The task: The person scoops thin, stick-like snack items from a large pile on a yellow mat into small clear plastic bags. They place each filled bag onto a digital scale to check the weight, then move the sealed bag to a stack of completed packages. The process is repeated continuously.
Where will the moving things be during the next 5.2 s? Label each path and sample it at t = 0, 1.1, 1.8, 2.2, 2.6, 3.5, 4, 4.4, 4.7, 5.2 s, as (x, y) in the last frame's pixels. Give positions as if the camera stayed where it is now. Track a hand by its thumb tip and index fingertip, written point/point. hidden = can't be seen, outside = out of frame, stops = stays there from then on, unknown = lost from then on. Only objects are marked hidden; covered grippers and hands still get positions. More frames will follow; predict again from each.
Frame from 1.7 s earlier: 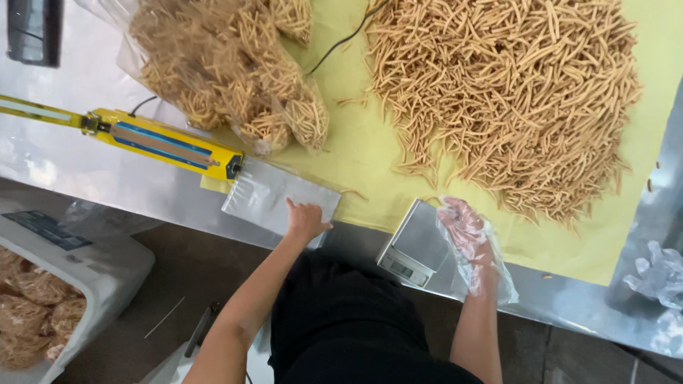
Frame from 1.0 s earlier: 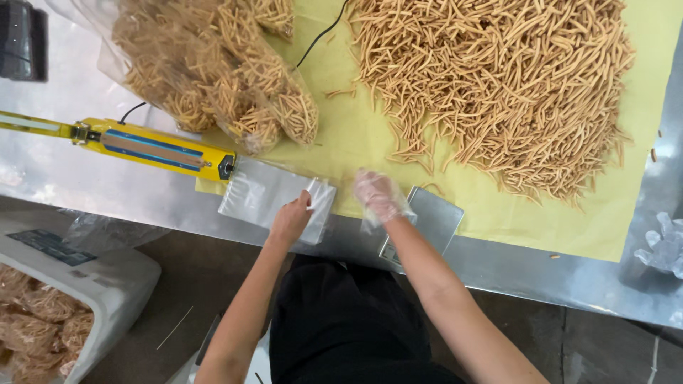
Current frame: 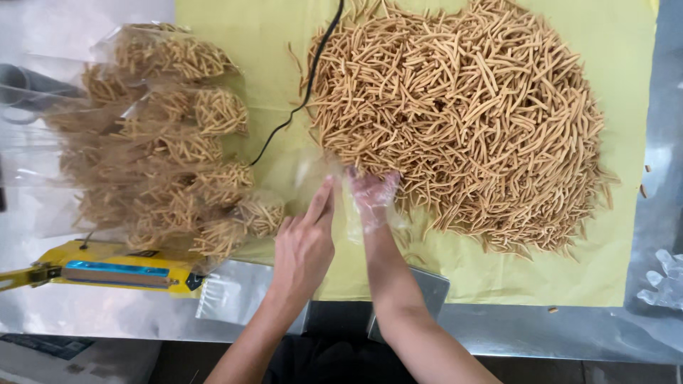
small clear plastic bag: (307, 181) (327, 161) (359, 172) (376, 172) (365, 183) (373, 180) (368, 177) (367, 185) (361, 229) (371, 262)
handful of snack sticks: hidden (422, 173) (424, 176) (387, 171) hidden hidden hidden hidden hidden hidden
handful of snack sticks: hidden hidden hidden hidden hidden (408, 158) (453, 176) (423, 188) hidden hidden
left hand: (319, 228)/(330, 192) (350, 185)/(362, 166) (389, 200)/(379, 150) (381, 195)/(367, 142) (363, 203)/(347, 147) (364, 193)/(379, 154) (365, 193)/(382, 145) (363, 209)/(375, 158) (355, 249)/(354, 205) (366, 273)/(377, 238)
right hand: (395, 169)/(376, 154) (439, 171)/(443, 155) (444, 181)/(450, 160) (393, 198)/(418, 143) (513, 249)/(492, 241) (423, 153)/(411, 143) (498, 181)/(477, 150) (427, 181)/(436, 154) (434, 187)/(440, 176) (470, 281)/(470, 275)

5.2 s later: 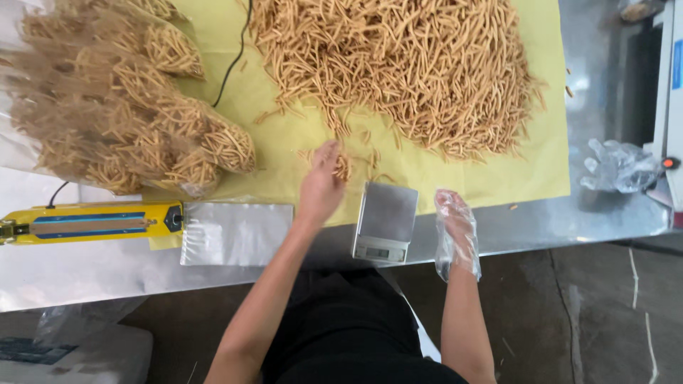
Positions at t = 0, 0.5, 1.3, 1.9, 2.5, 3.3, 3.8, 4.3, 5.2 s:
small clear plastic bag: (336, 166) (396, 193) (401, 205) (410, 208) (392, 205) (395, 205) (395, 205) (401, 206) (401, 206)
small bunch of snack sticks: hidden hidden hidden hidden hidden hidden (407, 209) (494, 206) hidden
left hand: (335, 180)/(337, 138) (380, 211)/(389, 175) (404, 225)/(417, 194) (385, 205)/(386, 182) (376, 234)/(369, 193) (384, 226)/(368, 192) (383, 225)/(367, 192) (348, 228)/(336, 203) (336, 229)/(335, 214)
right hand: (437, 197)/(437, 193) (452, 221)/(452, 215) (457, 227)/(460, 220) (480, 231)/(484, 214) (401, 219)/(402, 193) (403, 216)/(403, 198) (404, 218)/(407, 201) (499, 211)/(506, 192) (484, 137)/(486, 125)

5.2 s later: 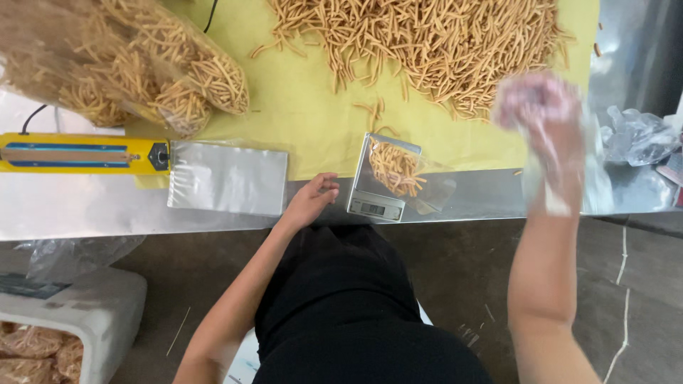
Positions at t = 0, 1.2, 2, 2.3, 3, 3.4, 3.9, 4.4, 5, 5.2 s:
small clear plastic bag: (403, 171) (403, 171) (403, 171) (403, 171) (403, 171) (401, 171) (367, 137) outside (161, 13) (161, 13)
left hand: (335, 193)/(335, 177) (358, 190)/(359, 178) (351, 191)/(352, 180) (345, 192)/(346, 179) (348, 194)/(347, 178) (433, 186)/(435, 184) (321, 123)/(357, 103) outside (174, 63)/(175, 67) (269, 183)/(258, 176)
right hand: (508, 99)/(512, 86) (398, 173)/(402, 172) (448, 195)/(455, 184) (492, 134)/(499, 122) (482, 157)/(477, 150) (471, 195)/(467, 170) (491, 207)/(500, 179) (440, 179)/(444, 152) (419, 169)/(425, 144) (411, 174)/(416, 149)

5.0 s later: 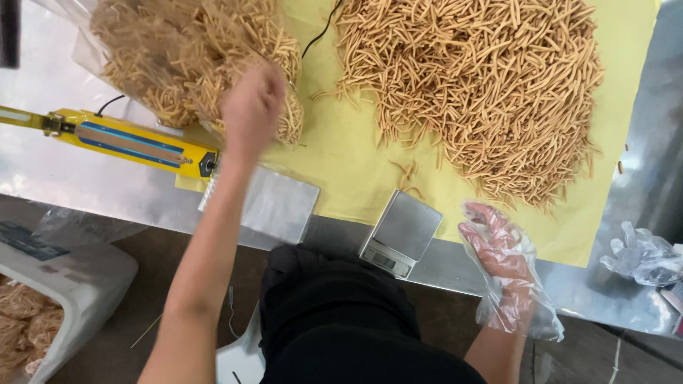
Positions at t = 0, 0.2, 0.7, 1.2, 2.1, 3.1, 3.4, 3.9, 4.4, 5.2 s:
small clear plastic bag: hidden (262, 194) (266, 193) (265, 198) (332, 162) (410, 109) (422, 110) (425, 108) (419, 116) (467, 117)
handful of snack sticks: hidden hidden hidden hidden hidden hidden hidden (516, 163) (530, 153) (482, 130)
left hand: (271, 91)/(271, 95) (307, 207)/(298, 198) (300, 220)/(299, 218) (271, 194)/(269, 196) (362, 141)/(362, 144) (412, 139)/(424, 124) (423, 140)/(435, 125) (426, 139)/(443, 121) (443, 140)/(455, 131) (471, 148)/(474, 105)
right hand: (462, 230)/(470, 208) (453, 232)/(460, 210) (447, 229)/(447, 217) (425, 154)/(411, 149) (560, 228)/(543, 219) (542, 159)/(525, 147) (554, 159)/(543, 136) (556, 152)/(544, 128) (568, 160)/(549, 130) (499, 135)/(510, 119)

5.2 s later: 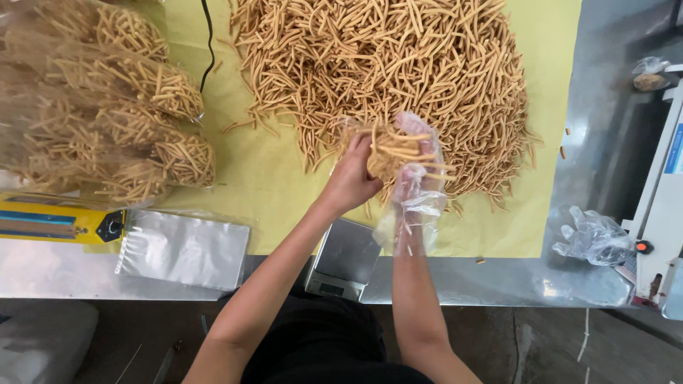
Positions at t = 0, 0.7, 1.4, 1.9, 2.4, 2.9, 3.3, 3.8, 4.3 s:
small clear plastic bag: (368, 149) (351, 146) (364, 159) (366, 151) (364, 151) (287, 179) (292, 176) (304, 198) (321, 206)
handful of snack sticks: hidden hidden (408, 164) (444, 154) (379, 151) hidden hidden hidden hidden
left hand: (380, 180)/(378, 132) (344, 168)/(350, 120) (351, 177)/(364, 132) (359, 173)/(374, 131) (356, 172)/(366, 123) (288, 200)/(281, 155) (276, 179)/(300, 149) (290, 215)/(301, 172) (311, 220)/(315, 184)
right hand: (416, 156)/(428, 134) (444, 229)/(420, 223) (436, 169)/(425, 148) (487, 168)/(475, 135) (419, 159)/(408, 138) (408, 198)/(406, 192) (361, 170)/(380, 166) (374, 174)/(382, 167) (345, 227)/(360, 214)

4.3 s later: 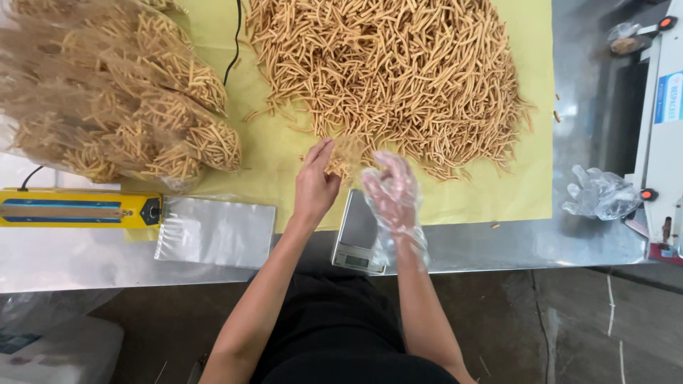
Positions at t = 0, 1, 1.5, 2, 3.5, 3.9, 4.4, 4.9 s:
small clear plastic bag: (339, 161) (374, 215) (387, 212) (397, 211) (378, 210) (384, 209) (400, 215) (400, 215)
left hand: (331, 175)/(332, 141) (375, 229)/(394, 204) (374, 230)/(389, 202) (379, 233)/(392, 213) (383, 231)/(398, 199) (394, 226)/(405, 200) (358, 224)/(366, 203) (395, 211)/(405, 193)
right hand: (363, 174)/(375, 158) (458, 231)/(458, 224) (446, 172)/(446, 173) (433, 169)/(435, 169) (382, 210)/(382, 195) (382, 212)/(383, 208) (472, 184)/(467, 177) (520, 170)/(526, 167)

